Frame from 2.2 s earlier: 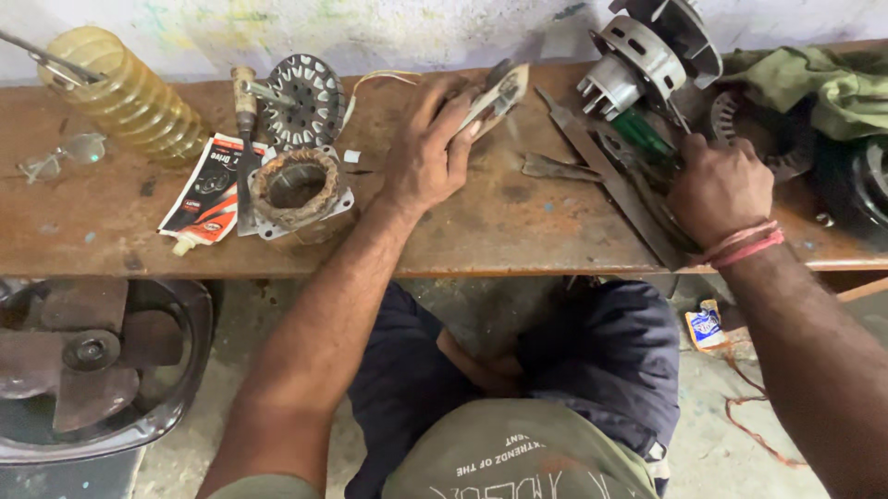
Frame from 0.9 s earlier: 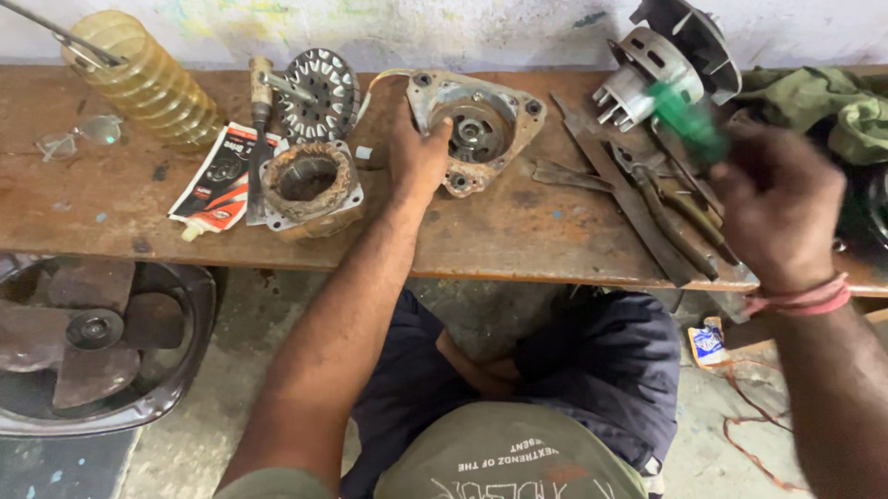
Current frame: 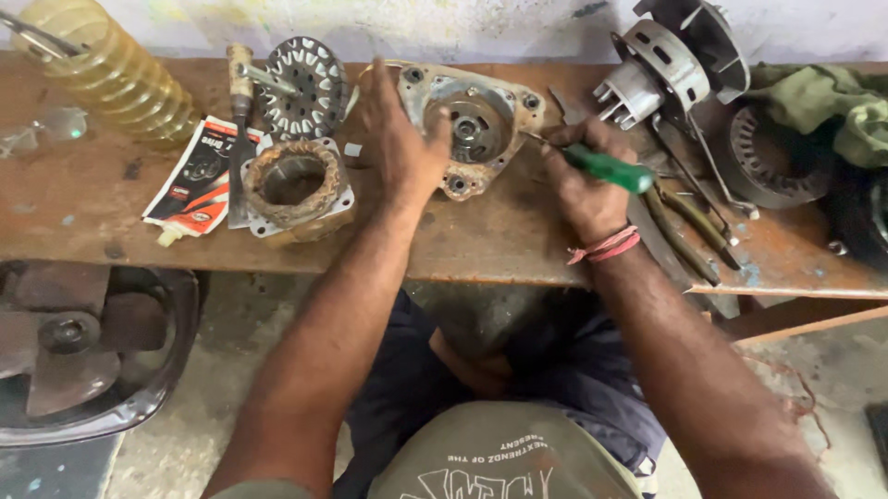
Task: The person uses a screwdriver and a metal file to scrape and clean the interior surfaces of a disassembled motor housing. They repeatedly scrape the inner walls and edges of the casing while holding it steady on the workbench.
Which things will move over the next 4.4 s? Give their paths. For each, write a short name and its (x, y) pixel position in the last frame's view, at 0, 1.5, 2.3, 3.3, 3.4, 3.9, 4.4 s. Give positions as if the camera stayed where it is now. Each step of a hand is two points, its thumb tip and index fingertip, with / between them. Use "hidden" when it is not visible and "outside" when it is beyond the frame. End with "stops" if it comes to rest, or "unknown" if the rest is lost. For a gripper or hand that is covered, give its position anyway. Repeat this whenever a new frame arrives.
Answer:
left hand: (446, 114)/(375, 64) (516, 165)/(500, 74) (513, 180)/(503, 82) stops
right hand: (551, 150)/(560, 146) (541, 145)/(558, 153) (547, 139)/(561, 139) (534, 141)/(546, 133) (538, 134)/(543, 126) (536, 142)/(540, 131) (546, 141)/(558, 136)

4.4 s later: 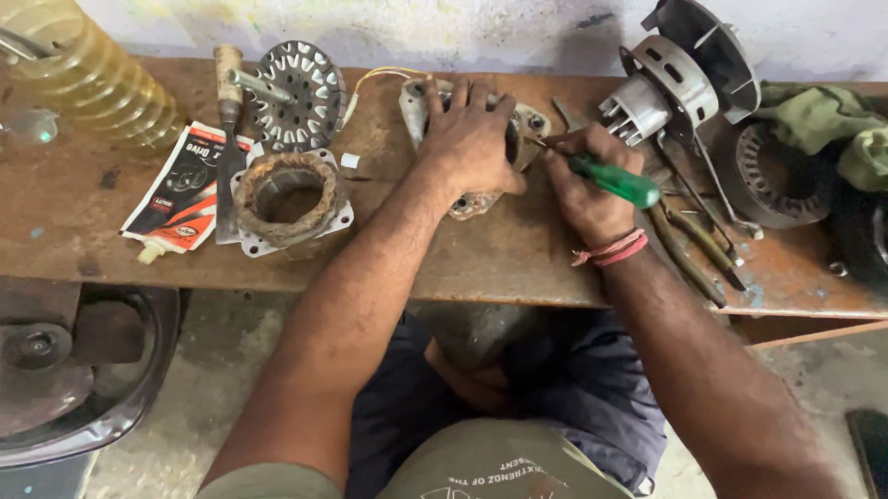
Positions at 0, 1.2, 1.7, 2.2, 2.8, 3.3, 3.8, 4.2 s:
green-handled screwdriver: (605, 176) (584, 149) (591, 167) (586, 150) (584, 140) (598, 166) (589, 147) (595, 165)
right hand: (550, 155)/(563, 151) (544, 138)/(556, 136) stops

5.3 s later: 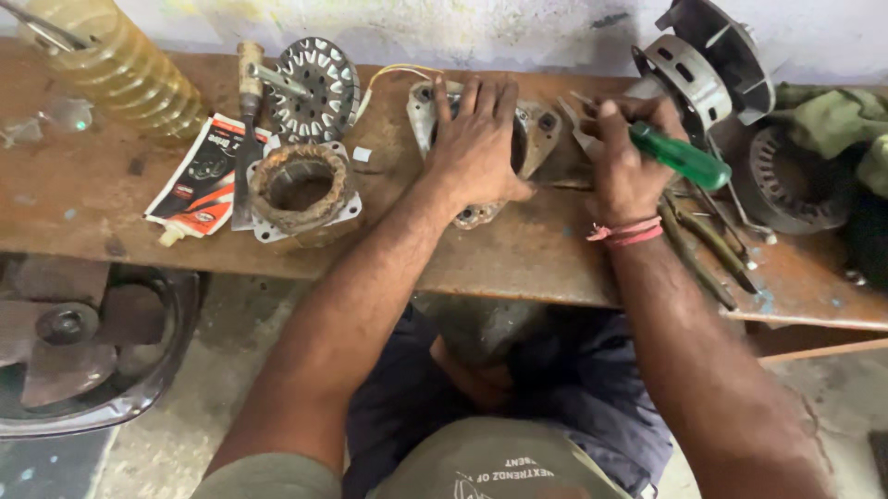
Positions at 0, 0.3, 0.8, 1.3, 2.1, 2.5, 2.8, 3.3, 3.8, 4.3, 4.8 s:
green-handled screwdriver: (666, 148) (606, 156) (605, 156) (611, 158) (355, 28) (438, 92) (472, 143) (517, 188) (505, 203) (506, 201) (513, 196)
left hand: (526, 196)/(505, 81) (534, 146)/(518, 100) (507, 147)/(512, 128) (499, 135)/(513, 70) (424, 85)/(428, 86) (486, 122)/(488, 117) (514, 144)/(505, 137) (544, 192)/(548, 158) (522, 197)/(523, 169) (531, 197)/(523, 161) (532, 187)/(519, 165)
right hand: (614, 115)/(618, 119) (561, 125)/(570, 111) (558, 133)/(565, 119) (571, 113)/(577, 105) (521, 162)/(529, 136) (524, 155)/(540, 129) (527, 148)/(540, 114) (526, 160)/(538, 116) (525, 164)/(537, 116) (527, 164)/(529, 123) (528, 155)/(536, 111)

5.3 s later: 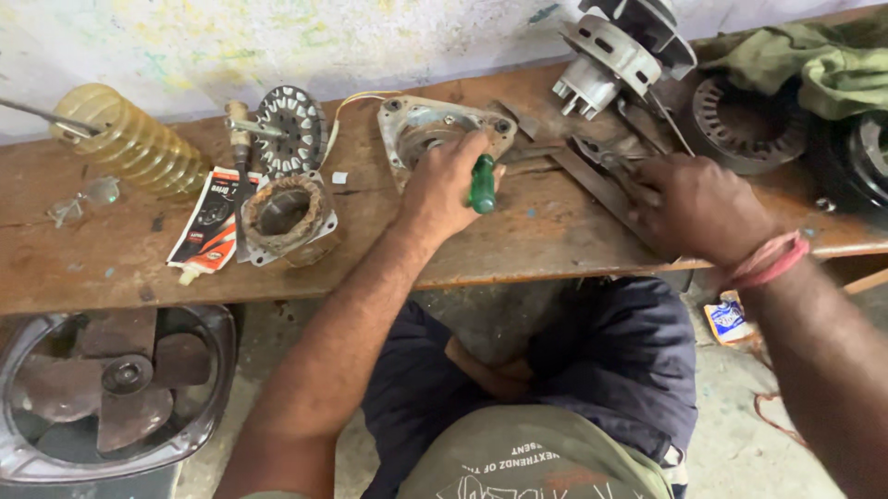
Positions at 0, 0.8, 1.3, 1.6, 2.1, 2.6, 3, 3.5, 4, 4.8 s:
green-handled screwdriver: (483, 179) (482, 169) (484, 169) (473, 195) (479, 193) (481, 172) (475, 177) (473, 191) (472, 178) (506, 235)
pliers with olive handles: (624, 177) (566, 221) (514, 227) (530, 267) (525, 288) (540, 244) (528, 254) (526, 262) (525, 249) (650, 161)
left hand: (503, 167)/(488, 146) (500, 163)/(495, 150) (500, 163)/(502, 142) (492, 177)/(490, 158) (496, 179)/(493, 162) (497, 156)/(485, 145) (493, 162)/(481, 155) (495, 168)/(486, 154) (491, 163)/(484, 151) (511, 230)/(524, 200)
right hand: (631, 213)/(640, 177) (619, 274)/(583, 206) (538, 275)/(498, 221) (537, 322)/(514, 224) (536, 340)/(511, 253) (531, 272)/(503, 228) (535, 295)/(511, 253) (532, 298)/(507, 253) (534, 279)/(504, 239) (650, 196)/(644, 162)

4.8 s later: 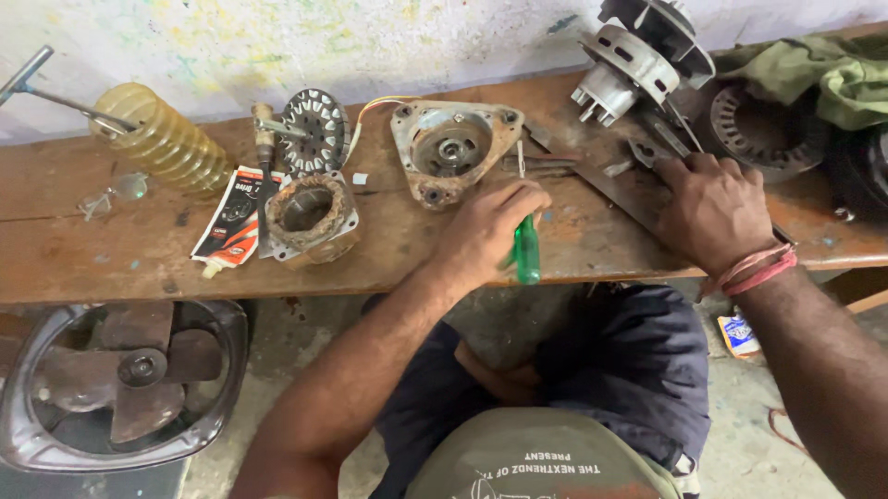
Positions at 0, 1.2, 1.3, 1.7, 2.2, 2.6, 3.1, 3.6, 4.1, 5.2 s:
triangular metal motor housing: (452, 148) (452, 148) (452, 148) (460, 144) (471, 160) stops
green-handled screwdriver: (526, 238) (594, 189) stops
pliers with olive handles: (669, 169) hidden hidden (679, 190) stops
long flat metal file: (608, 189) (601, 106) (587, 124) (508, 138) (499, 133) (502, 135) (496, 131) (493, 132) (502, 144) (501, 137)
rusty metal tweezers: (548, 164) (573, 126) (564, 125) stops
left hand: (530, 233)/(545, 204) (569, 176)/(600, 148) (543, 187)/(567, 166) (465, 121)/(429, 77) (468, 133)/(437, 111) (452, 130)/(444, 117) (440, 134)/(437, 115) (449, 129)/(442, 112) stops
right hand: (667, 205)/(662, 170) (646, 176)/(648, 140) (639, 192)/(619, 136) (546, 193)/(533, 157) (549, 195)/(533, 145) (553, 199)/(542, 154) (550, 197)/(532, 160) (552, 198)/(536, 158) (553, 212)/(562, 184) (568, 190)/(546, 161)

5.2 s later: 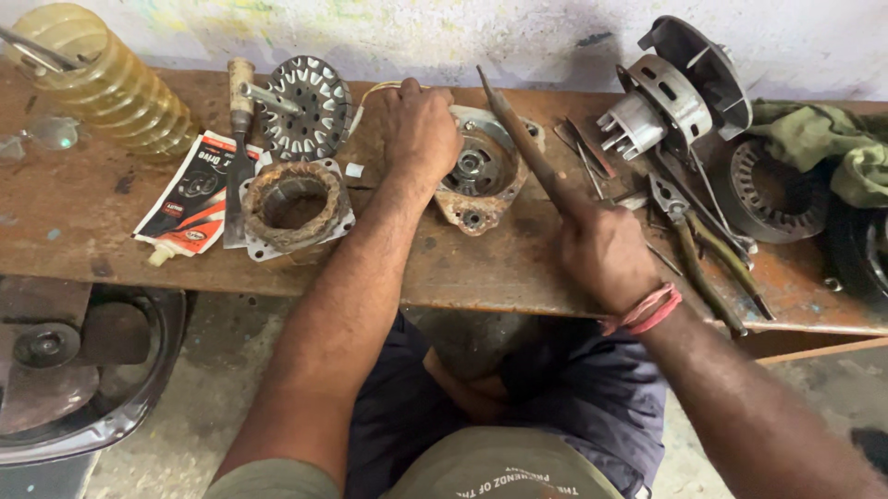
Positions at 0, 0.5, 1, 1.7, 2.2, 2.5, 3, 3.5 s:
long flat metal file: (534, 157) (523, 142) (511, 126) (533, 152) (525, 141) (528, 156) (508, 137) (506, 130)
left hand: (453, 124)/(450, 105) (450, 121)/(445, 106) (443, 135)/(443, 108) (457, 122)/(459, 106) (455, 115)/(461, 95) (441, 128)/(439, 108) (435, 129)/(429, 109) (435, 132)/(429, 115)
right hand: (572, 213)/(554, 179) (555, 207)/(547, 163) (538, 187)/(527, 138) (568, 223)/(560, 171) (565, 192)/(566, 187) (561, 221)/(554, 175) (540, 211)/(544, 209) (529, 191)/(537, 191)

